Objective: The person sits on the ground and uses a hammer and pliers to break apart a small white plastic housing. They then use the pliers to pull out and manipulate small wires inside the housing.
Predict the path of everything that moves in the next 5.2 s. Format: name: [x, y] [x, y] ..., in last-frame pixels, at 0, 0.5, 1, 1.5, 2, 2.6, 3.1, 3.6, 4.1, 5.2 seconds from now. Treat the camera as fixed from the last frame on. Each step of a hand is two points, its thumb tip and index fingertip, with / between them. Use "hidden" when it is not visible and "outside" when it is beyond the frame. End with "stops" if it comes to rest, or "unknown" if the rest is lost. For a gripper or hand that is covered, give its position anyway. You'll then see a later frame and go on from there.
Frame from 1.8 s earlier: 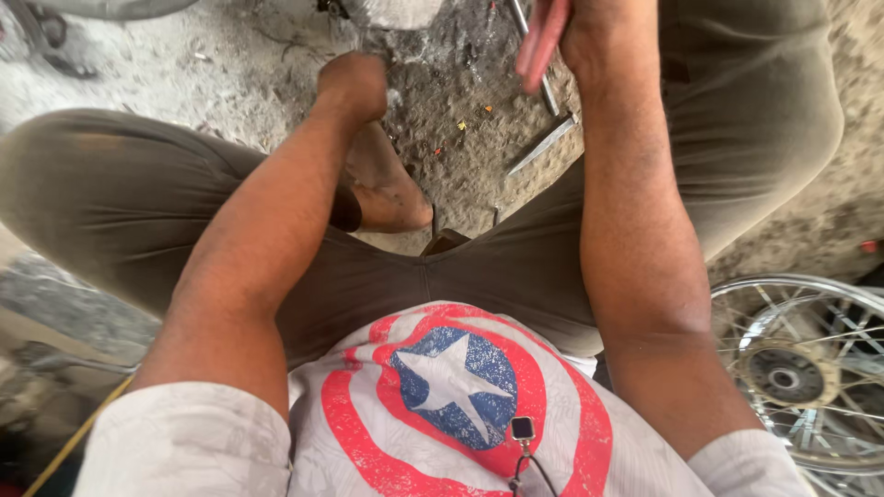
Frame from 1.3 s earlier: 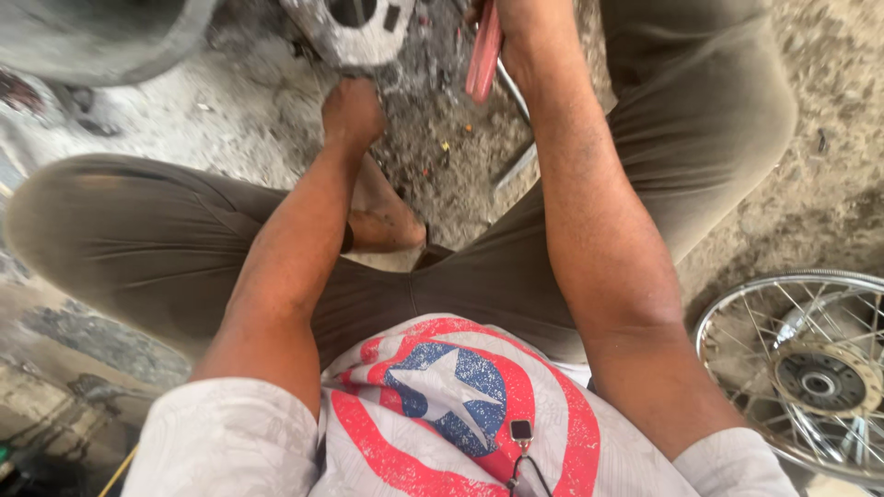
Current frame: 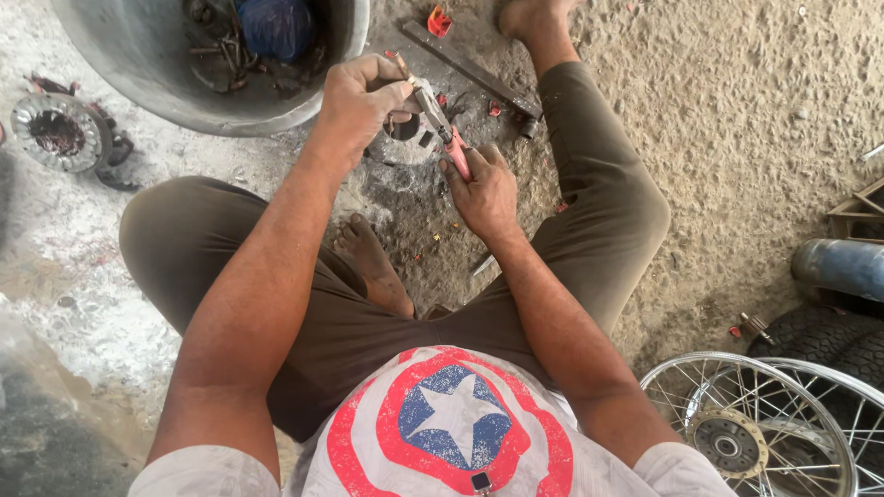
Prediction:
red-handled pliers: [445, 130] [446, 128] [389, 143] [394, 143] [397, 140] [395, 142] [396, 143] [396, 140] [397, 141] [380, 122]
metal hammer: [498, 177] [498, 177] [469, 153] [478, 117] [454, 122] [443, 122] [439, 120] [465, 108] [523, 105] [457, 116]
small connector with colored wires: [403, 68] [444, 55] [406, 96] [411, 98] [409, 102] [405, 105] [408, 107] stops
left hand: [406, 84]/[408, 81] [461, 162]/[451, 154] [390, 163]/[372, 155] [390, 152]/[375, 157] [395, 154]/[376, 154] [388, 158]/[374, 153] [390, 159]/[376, 152] [388, 161]/[378, 156] [390, 158]/[377, 155] [352, 142]/[359, 104]
right hand: [445, 163]/[462, 166] [425, 170]/[428, 174] [461, 164]/[479, 156] [472, 137]/[471, 154] [452, 142]/[455, 150] [441, 141]/[443, 158] [443, 132]/[447, 142] [453, 121]/[453, 139] [477, 103]/[477, 102] [449, 132]/[451, 143]

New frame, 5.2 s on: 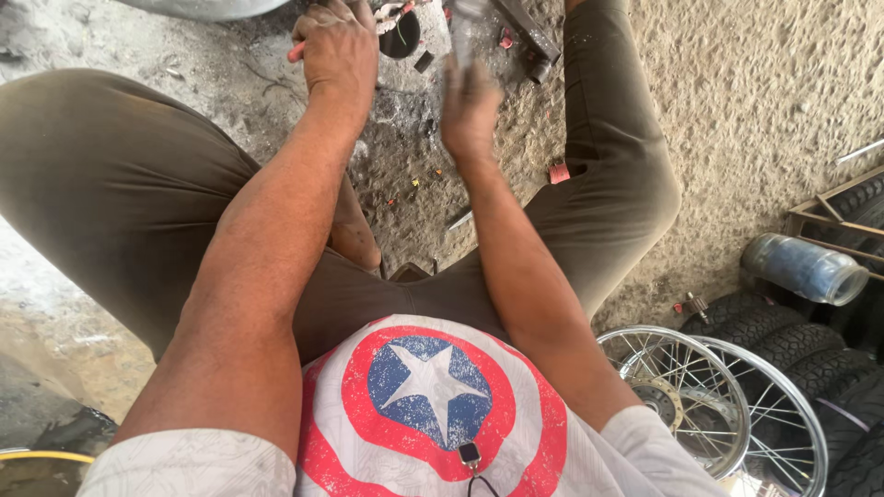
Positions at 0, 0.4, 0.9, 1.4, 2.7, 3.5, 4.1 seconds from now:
red-handled pliers: [362, 25] [362, 29] [366, 31] [373, 45] [358, 15] [348, 12] [351, 9]
metal hammer: [463, 39] [526, 15] [516, 10] [469, 20] [492, 18] [459, 25] [443, 36]
left hand: [323, 45]/outside [320, 52]/[341, 0] [352, 47]/[338, 11] [378, 53]/[349, 53] [348, 35]/[331, 4] [312, 37]/outside [307, 38]/outside
right hand: [448, 58]/[447, 72] [505, 23]/[494, 41] [491, 19]/[481, 33] [455, 41]/[451, 51] [473, 28]/[465, 44] [442, 33]/[436, 53] [436, 48]/[433, 66]

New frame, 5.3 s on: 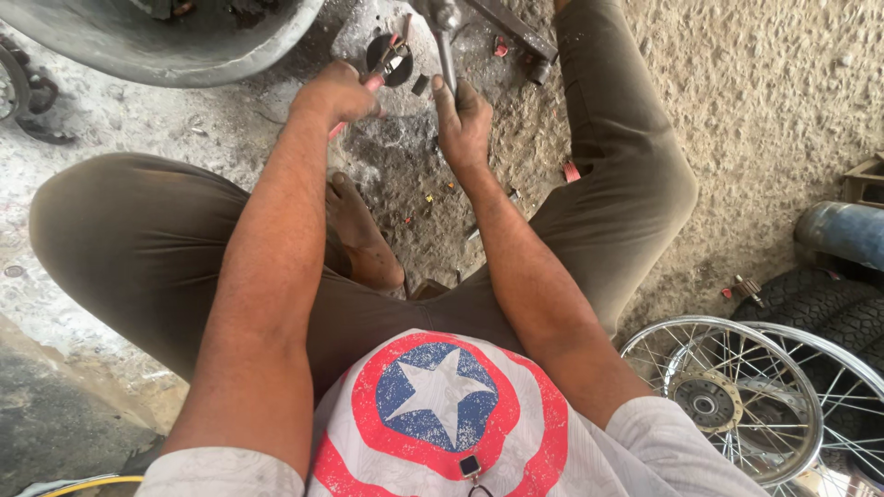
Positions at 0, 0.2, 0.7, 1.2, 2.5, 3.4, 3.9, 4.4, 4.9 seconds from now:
red-handled pliers: [373, 81] [372, 86] [373, 85] [349, 48] [349, 54] [374, 85] [373, 84] [364, 88] [360, 92]
metal hammer: [446, 58] [450, 61] [463, 53] [461, 34] [433, 52] [449, 54] [463, 50] [453, 53] [446, 52]
small connector with colored wires: [401, 36] [401, 37] [400, 34] [389, 17] [390, 30] [404, 41] [404, 41] [396, 36] [394, 42]
left hand: [385, 107]/[360, 97] [385, 120]/[360, 103] [383, 118]/[362, 104] [332, 72]/[320, 45] [329, 81]/[327, 30] [383, 120]/[357, 102] [387, 119]/[364, 113] [375, 115]/[363, 118] [374, 119]/[364, 116]
right hand: [437, 74]/[438, 98] [437, 79]/[433, 95] [444, 70]/[437, 84] [448, 49]/[444, 71] [427, 68]/[425, 86] [440, 70]/[444, 100] [447, 69]/[443, 90] [444, 74]/[441, 100] [432, 69]/[426, 87]

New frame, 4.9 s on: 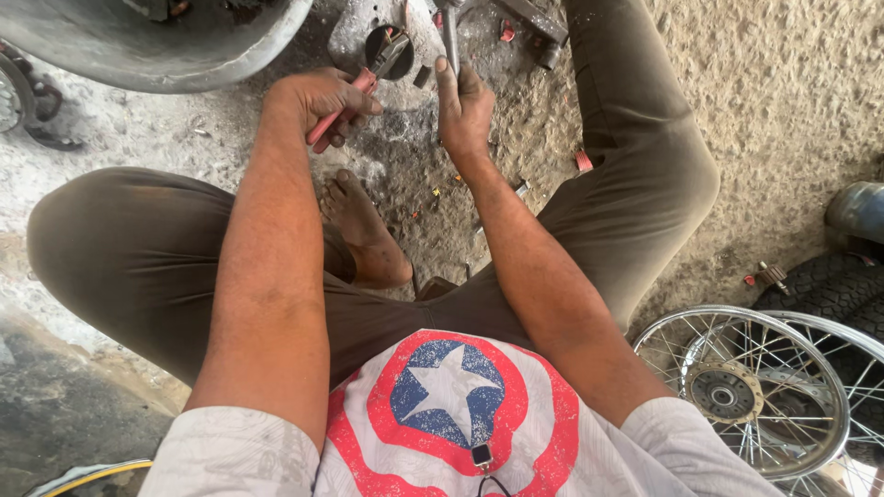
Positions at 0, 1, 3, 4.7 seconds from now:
red-handled pliers: [362, 84] [332, 81] hidden hidden
metal hammer: [450, 39] [482, 110] stops
small connector with colored wires: [395, 30] [429, 113] hidden hidden
left hand: [377, 112]/[367, 109] [359, 89]/[327, 57] unknown
right hand: [436, 57]/[431, 76] [471, 89]/[450, 134] [456, 90]/[451, 96] [473, 19]/[481, 27]

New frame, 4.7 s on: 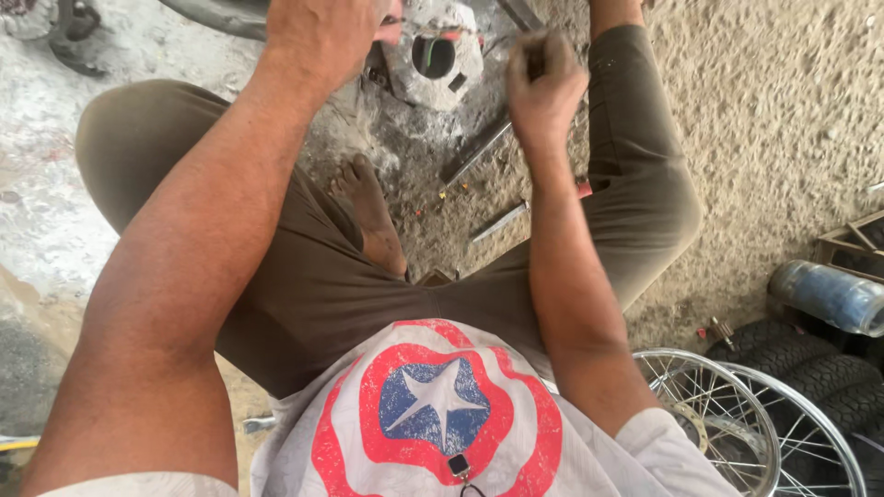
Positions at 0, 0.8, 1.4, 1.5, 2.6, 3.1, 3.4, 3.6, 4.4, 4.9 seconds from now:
red-handled pliers: hidden [391, 51] [441, 142] stops
small connector with colored wires: hidden [467, 69] [499, 99] [489, 86] [464, 70] [459, 69] [472, 87] [496, 61] [496, 78] [468, 73]
right hand: [514, 44]/[519, 52] [492, 82]/[505, 95] [522, 107]/[512, 120] [517, 110]/[504, 120] [485, 97]/[471, 119] [478, 97]/[463, 120] [491, 98]/[476, 121] [505, 91]/[486, 115] [499, 93]/[476, 110] [499, 83]/[490, 105]

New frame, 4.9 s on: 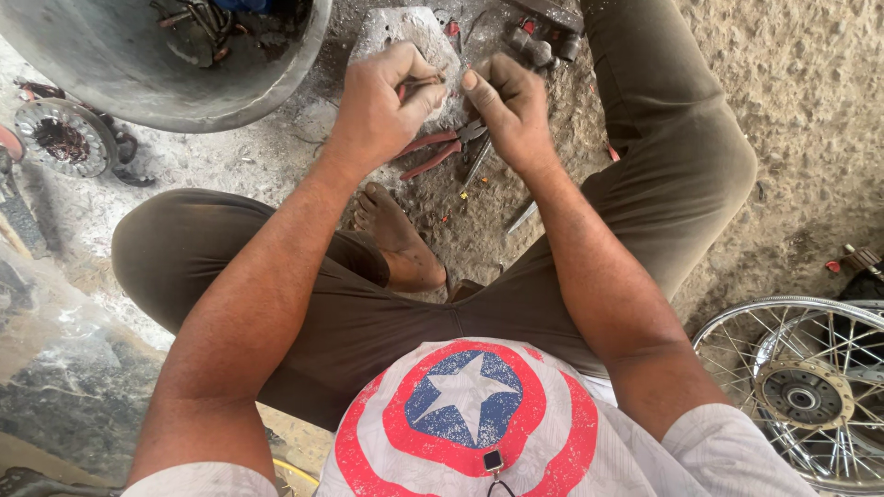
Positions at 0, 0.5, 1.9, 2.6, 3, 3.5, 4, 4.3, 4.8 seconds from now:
small connector with colored wires: [428, 80] [443, 104] [437, 94] [442, 90] [438, 91] [436, 102] stops
left hand: [442, 86]/[427, 86] [449, 111]/[444, 108] [441, 113]/[429, 87] [444, 97]/[433, 84] [436, 85]/[424, 97] [435, 82]/[418, 101] stops
right hand: [468, 75]/[470, 97] [452, 85]/[469, 114] [454, 81]/[461, 97] [454, 90]/[452, 81] [448, 98]/[450, 96] stops

